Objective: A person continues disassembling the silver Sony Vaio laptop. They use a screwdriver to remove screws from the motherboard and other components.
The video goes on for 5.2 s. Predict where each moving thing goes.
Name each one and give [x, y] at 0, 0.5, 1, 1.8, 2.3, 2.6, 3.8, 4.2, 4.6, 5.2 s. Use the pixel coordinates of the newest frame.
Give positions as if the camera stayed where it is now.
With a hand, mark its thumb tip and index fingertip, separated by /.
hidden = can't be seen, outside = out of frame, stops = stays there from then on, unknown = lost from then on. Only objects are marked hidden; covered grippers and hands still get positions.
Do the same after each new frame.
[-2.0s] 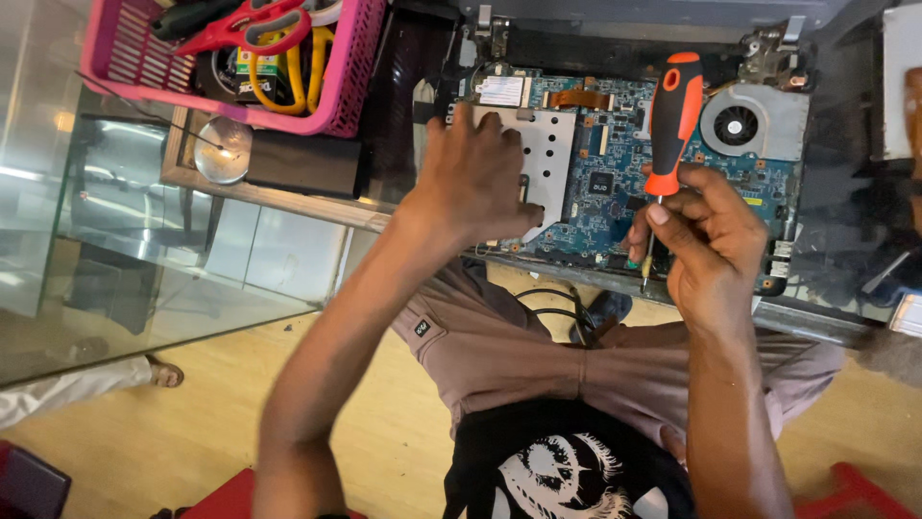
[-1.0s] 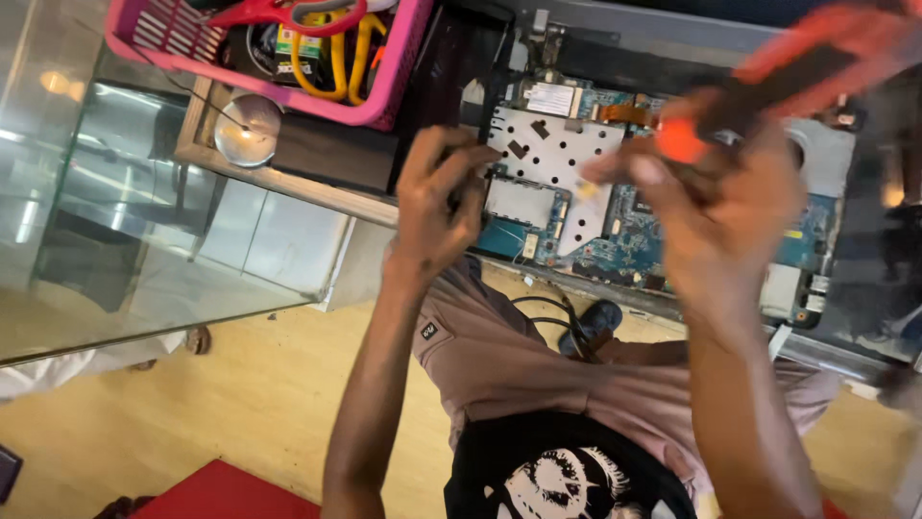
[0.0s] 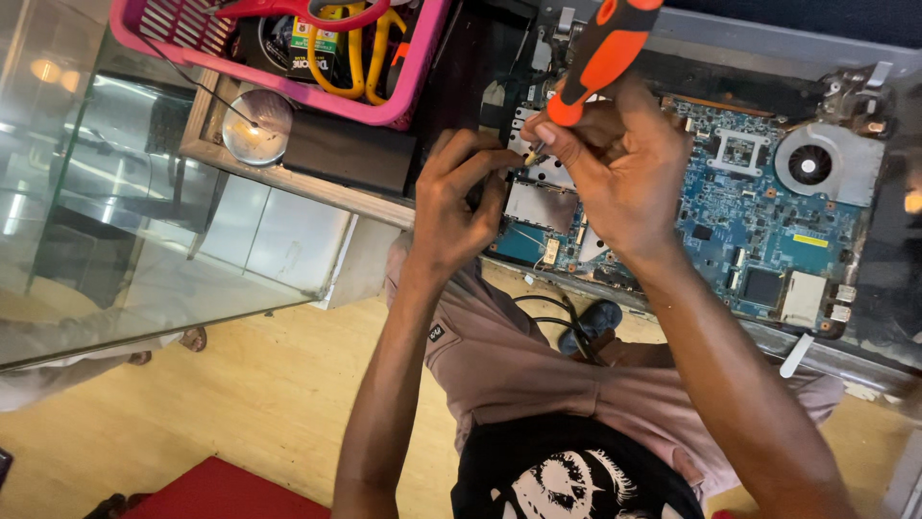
orange and black screwdriver: [591, 72] [552, 74] [542, 85] [539, 92] [545, 83] [532, 86] [543, 95] [601, 56] [639, 38] [614, 52]
left hand: [495, 176]/[521, 164] [515, 168]/[520, 163] [512, 158]/[515, 148] [530, 161]/[531, 142] [530, 154]/[529, 139] [532, 158]/[526, 144] [532, 156]/[521, 147] [501, 150]/[517, 127] [538, 148]/[532, 146] [519, 132]/[518, 163]
right hand: [534, 125]/[563, 93] [518, 124]/[545, 89] [550, 137]/[523, 117] [517, 144]/[533, 105] [526, 127]/[517, 98] [510, 143]/[523, 87] [503, 157]/[509, 111] [554, 109]/[563, 59] [587, 88]/[604, 41] [571, 97]/[582, 60]

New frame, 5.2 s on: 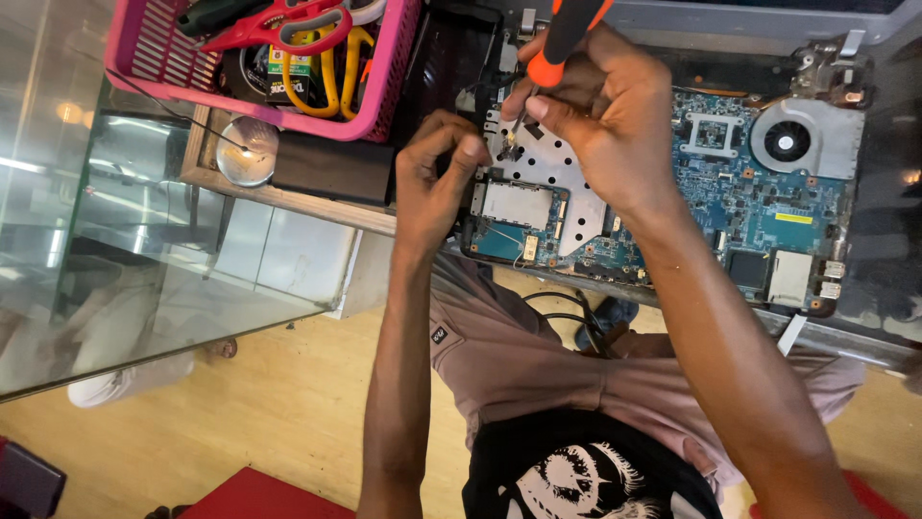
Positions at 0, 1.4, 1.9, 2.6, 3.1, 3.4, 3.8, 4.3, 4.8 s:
orange and black screwdriver: [556, 50] [650, 128] [657, 135] [773, 185] [757, 184] [749, 182] [717, 179] [603, 117] [660, 148]
small blue circuit board with silver card slot: [516, 221] [516, 221] [541, 231] [506, 169] [487, 162] [513, 180] [530, 195] [544, 218] [573, 220]
left hand: [478, 136]/[485, 165] [486, 172]/[500, 151] [540, 263]/[550, 174] [505, 174]/[504, 92] [448, 178]/[464, 115] [485, 201]/[499, 133] [513, 230]/[525, 157] [554, 256]/[564, 179] [541, 296]/[523, 206]
right hand: [523, 98]/[525, 61] [643, 173]/[624, 153] [644, 182]/[622, 157] [743, 247]/[716, 212] [732, 241]/[709, 213] [725, 243]/[703, 214] [684, 249]/[679, 223] [566, 182]/[580, 163] [612, 206]/[640, 176]

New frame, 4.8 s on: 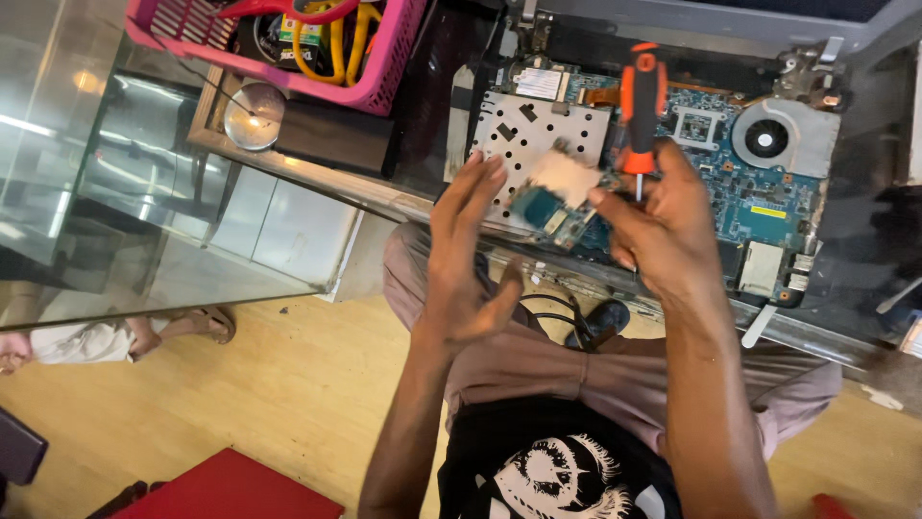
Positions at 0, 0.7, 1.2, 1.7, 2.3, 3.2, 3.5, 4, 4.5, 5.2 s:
orange and black screwdriver: [641, 130] [661, 138] [659, 140] [680, 143] [685, 142] [778, 155] outside outside outside outside
small blue circuit board with silver card slot: [558, 198] [570, 189] [568, 191] [576, 189] [578, 189] [625, 200] outside outside outside outside
left hand: [521, 263]/[507, 171] [546, 235]/[555, 231] [541, 234]/[552, 242] [514, 239]/[523, 242] [424, 229]/[431, 259] [515, 236]/[516, 251] [821, 265]/[793, 266] outside outside outside
right hand: [594, 183]/[622, 157] [609, 194]/[632, 171] [608, 198]/[631, 175] [621, 197]/[646, 177] [627, 197]/[650, 177] [689, 211]/[711, 191] outside outside outside [911, 423]/outside

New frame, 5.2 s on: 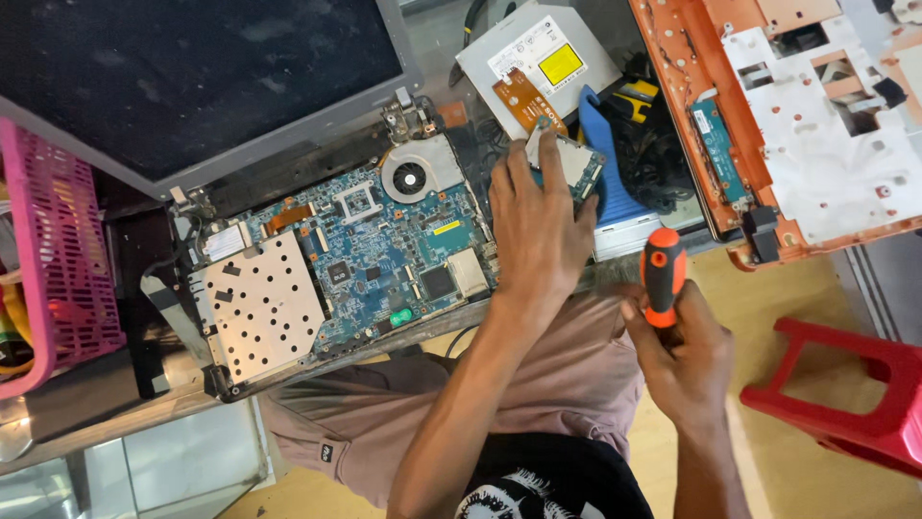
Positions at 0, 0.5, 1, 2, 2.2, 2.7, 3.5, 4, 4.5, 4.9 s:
orange and black screwdriver: [661, 285] [648, 256] [662, 260] [577, 277] [557, 294] [511, 335] [509, 308] [523, 273] [570, 280] [592, 273]
small blue circuit board with silver card slot: [568, 164] [548, 155] [559, 165] [568, 165] stops
left hand: [592, 198]/[547, 131] [589, 193]/[547, 124] [578, 204]/[551, 153] [468, 388]/[475, 348] [478, 407]/[458, 360] [478, 389]/[475, 372] [350, 404]/[298, 382] [347, 373]/[327, 375] [360, 382]/[340, 380] [190, 367]/[183, 344]
right hand: [628, 309]/[643, 309] [622, 269]/[645, 258] [625, 283]/[633, 275] [561, 287]/[580, 247] [537, 308]/[547, 283] [501, 346]/[535, 291] [501, 303]/[531, 242] [528, 272]/[537, 280] [541, 281]/[551, 278] [571, 275]/[573, 267]

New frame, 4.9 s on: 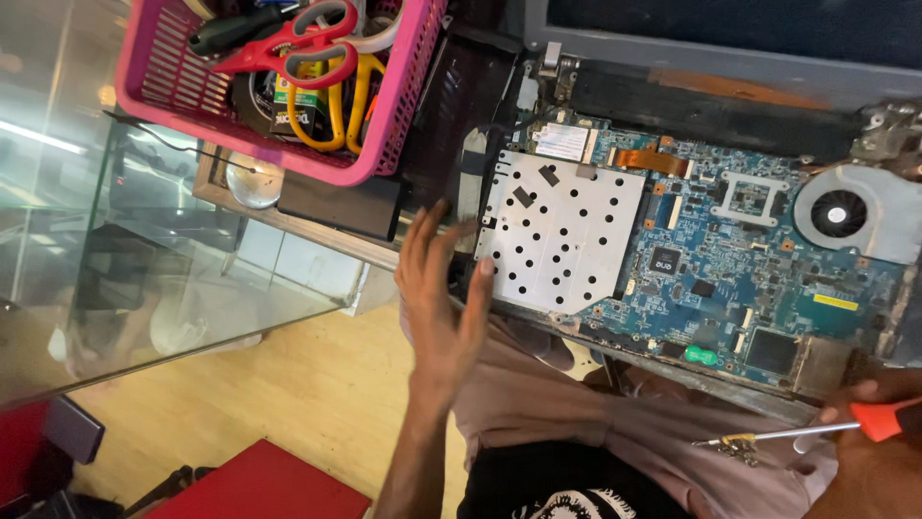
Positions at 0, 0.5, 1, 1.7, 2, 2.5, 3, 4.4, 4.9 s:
orange and black screwdriver: [876, 421] [881, 416] [904, 405] [910, 412] [902, 416] [895, 408] [893, 404] stops
grey tape-wrapped flat cable: [470, 185] [470, 185] [502, 144] [469, 131] [455, 125] [431, 115] [399, 134] [443, 168] [443, 168]
left hand: [487, 262]/[476, 226] [447, 239]/[440, 207] [514, 150]/[527, 114] [520, 97]/[540, 109] [530, 125]/[547, 97] [530, 109]/[526, 118] [481, 103]/[485, 96] [502, 146]/[530, 120] [492, 159]/[533, 113]
right hand: [834, 396]/[859, 398] [910, 422]/[868, 401] [916, 415]/outside [911, 415]/outside [906, 419]/outside [897, 410]/outside [898, 407]/outside [907, 408]/outside [908, 407]/outside

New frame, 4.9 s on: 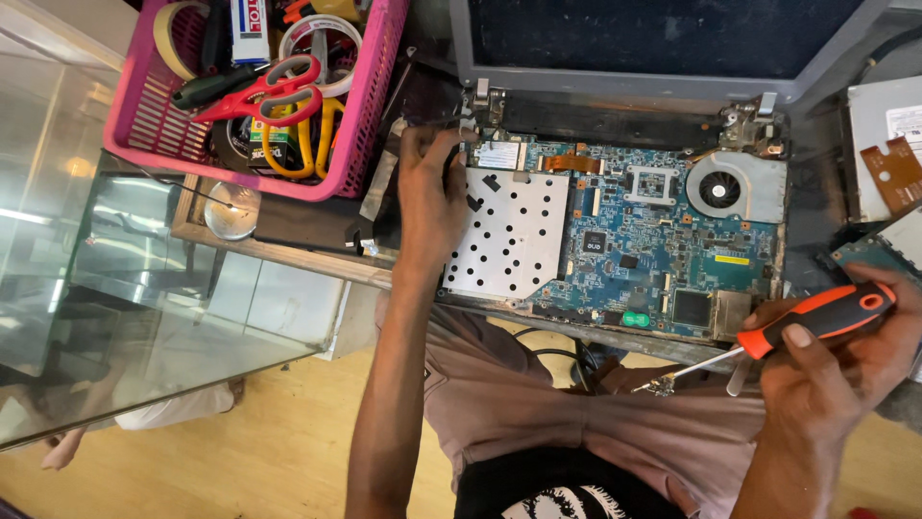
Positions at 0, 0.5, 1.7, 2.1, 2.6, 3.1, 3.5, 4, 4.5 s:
orange and black screwdriver: [785, 329] [803, 329] [808, 354] [809, 359] [804, 357] [824, 352] [858, 362] [871, 369] [867, 365]
left hand: [445, 176]/[473, 135] [453, 164]/[469, 132] [544, 324]/[547, 297] [570, 344]/[539, 321] [572, 341]/[561, 280] [579, 262]/[574, 260] [574, 270]/[567, 254] [571, 266]/[567, 261] [670, 309]/[676, 293]
right hand: [793, 328]/[856, 278] [815, 329]/[894, 272] [819, 366]/[884, 321] [826, 367]/[884, 324] [817, 364]/[877, 318] [848, 356]/[894, 304] [890, 365]/[920, 308] [905, 372]/outside [897, 365]/outside

